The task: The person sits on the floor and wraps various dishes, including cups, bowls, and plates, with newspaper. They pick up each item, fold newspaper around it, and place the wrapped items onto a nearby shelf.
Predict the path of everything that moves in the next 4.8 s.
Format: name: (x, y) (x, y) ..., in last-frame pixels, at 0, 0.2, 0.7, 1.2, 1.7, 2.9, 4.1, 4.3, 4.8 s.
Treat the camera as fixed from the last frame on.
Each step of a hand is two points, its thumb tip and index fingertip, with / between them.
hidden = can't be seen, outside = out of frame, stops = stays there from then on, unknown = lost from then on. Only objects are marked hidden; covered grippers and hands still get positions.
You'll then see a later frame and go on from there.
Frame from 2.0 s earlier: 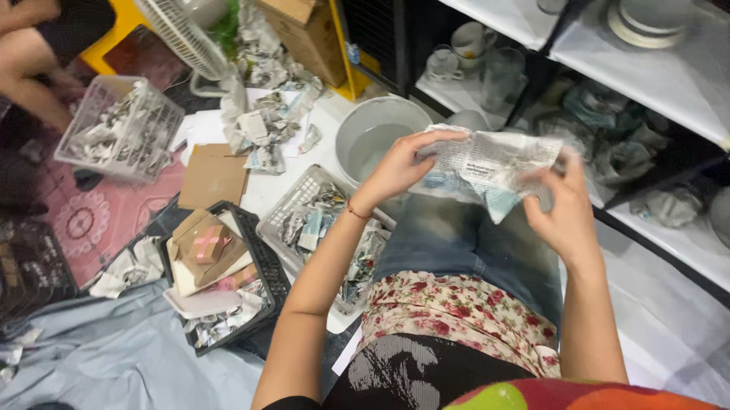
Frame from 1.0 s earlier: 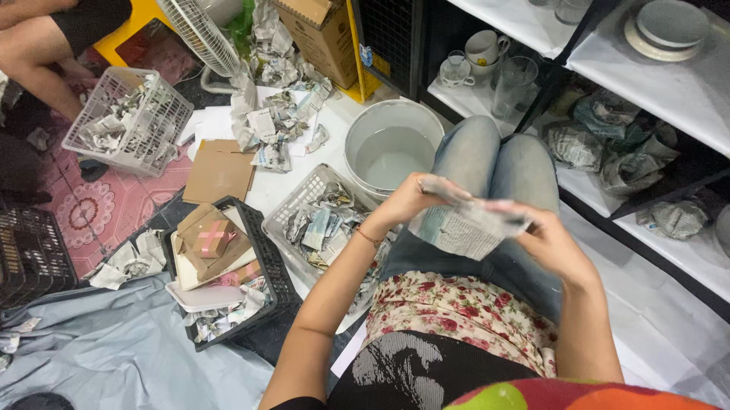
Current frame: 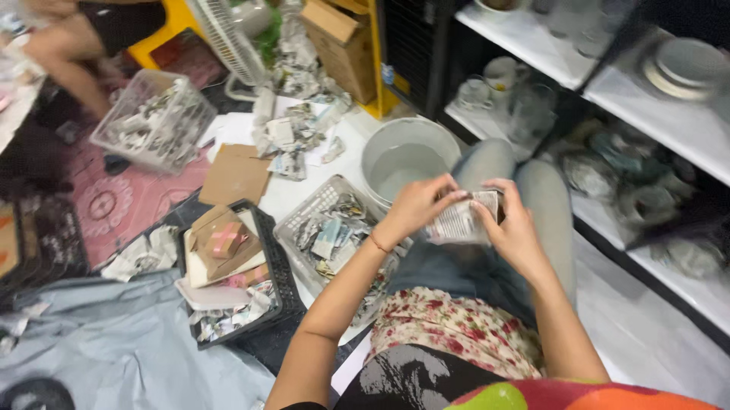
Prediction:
newspaper sheet with red headline: (462, 219) (437, 218) (374, 231) (364, 240) (341, 226) (356, 227) stops
newspaper sheet with blue and black headlines: (691, 257) (691, 257) (691, 257) (691, 257) (691, 257) (691, 257) (709, 239) (711, 239) (721, 239)
left hand: (462, 196)/(452, 184) (431, 192)/(425, 188) (357, 215)/(354, 221) (342, 231)/(344, 226) (340, 234)/(318, 224) (635, 226)/(631, 222) (687, 259)/(690, 257) (695, 256)/(694, 252) (699, 244)/(692, 246)
right hand: (480, 204)/(487, 185) (444, 182)/(451, 185) (369, 200)/(374, 200) (371, 216)/(371, 217) (353, 225)/(357, 222) (665, 222)/(649, 218) (720, 247)/(703, 251) (718, 248)/(702, 254) (727, 247)/(722, 253)

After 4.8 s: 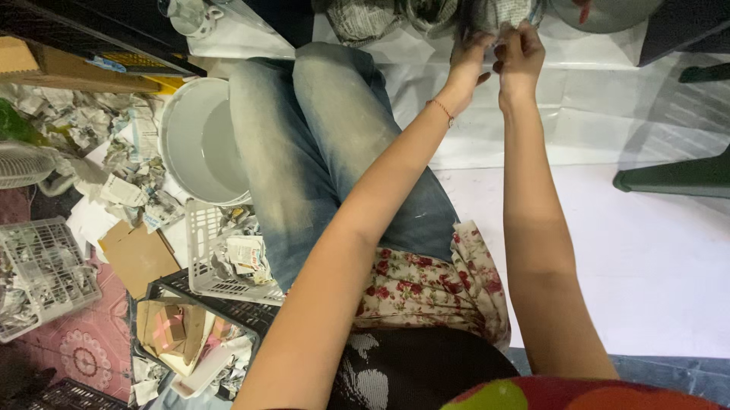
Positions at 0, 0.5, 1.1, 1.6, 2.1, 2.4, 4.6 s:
newspaper sheet with blue and black headlines: (504, 14) (478, 143) (346, 210) (281, 236) (299, 225) (317, 157) outside
left hand: (490, 37)/(494, 33) (471, 100)/(510, 97) (357, 174)/(394, 125) (277, 172)/(324, 130) (300, 172)/(325, 139) (304, 128)/(328, 130) outside
right hand: (508, 27)/(508, 36) (482, 182)/(492, 175) (386, 203)/(373, 182) (375, 245)/(394, 237) (354, 203)/(368, 179) (378, 175)/(380, 166) outside

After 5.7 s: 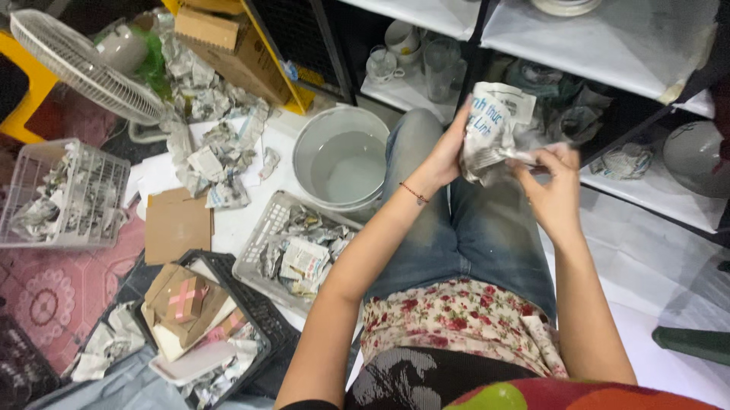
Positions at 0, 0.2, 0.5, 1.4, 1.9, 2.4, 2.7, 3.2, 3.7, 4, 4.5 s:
newspaper sheet with blue and black headlines: (497, 131) (491, 146) (486, 153) (490, 175) (450, 168) (400, 179) (398, 193) (398, 189) (417, 207) (418, 234) (405, 228)
left hand: (469, 100)/(499, 112) (472, 145)/(461, 124) (461, 183)/(458, 170) (441, 184)/(445, 178) (400, 181)/(384, 182) (364, 203)/(355, 203) (359, 218)/(353, 215) (391, 209)/(379, 196) (391, 226)/(397, 204) (380, 241)/(391, 227) (368, 222)/(383, 212)
right hand: (512, 164)/(526, 154) (521, 171)/(538, 173) (515, 186)/(527, 179) (529, 192)/(530, 183) (522, 184)/(527, 185) (446, 213)/(436, 199) (434, 223)/(424, 212) (416, 241)/(409, 224) (432, 224)/(436, 195) (438, 234)/(433, 233) (448, 230)/(430, 235)

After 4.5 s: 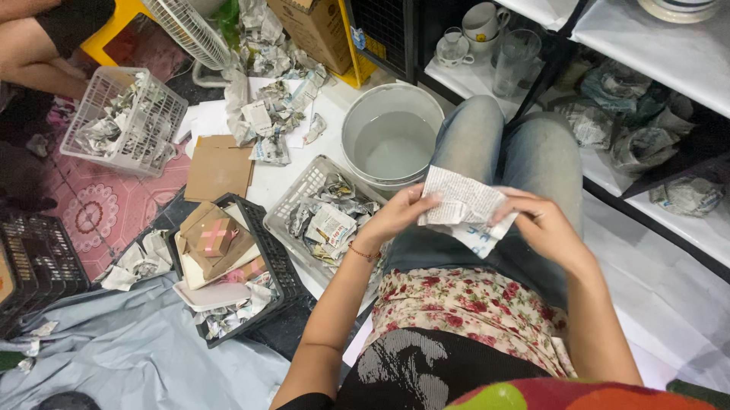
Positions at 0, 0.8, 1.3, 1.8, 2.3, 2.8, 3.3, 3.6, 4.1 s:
newspaper sheet with blue and black headlines: (465, 210) (360, 217) (334, 211) (305, 213) (330, 213) stops
left hand: (435, 193)/(451, 187) (333, 187)/(334, 185) (294, 203)/(300, 205) (307, 215)/(295, 210) (351, 178)/(351, 166) (572, 190)/(587, 179) (677, 231)/(683, 228) (682, 211)/(683, 196) (676, 198)/(674, 207)
right hand: (516, 219)/(497, 219) (355, 198)/(366, 194) (335, 191)/(343, 193) (346, 195)/(351, 190) (362, 182)/(362, 182) (605, 174)/(593, 176) (711, 239)/(699, 230) (721, 226)/(714, 218) (725, 212)/(713, 211)

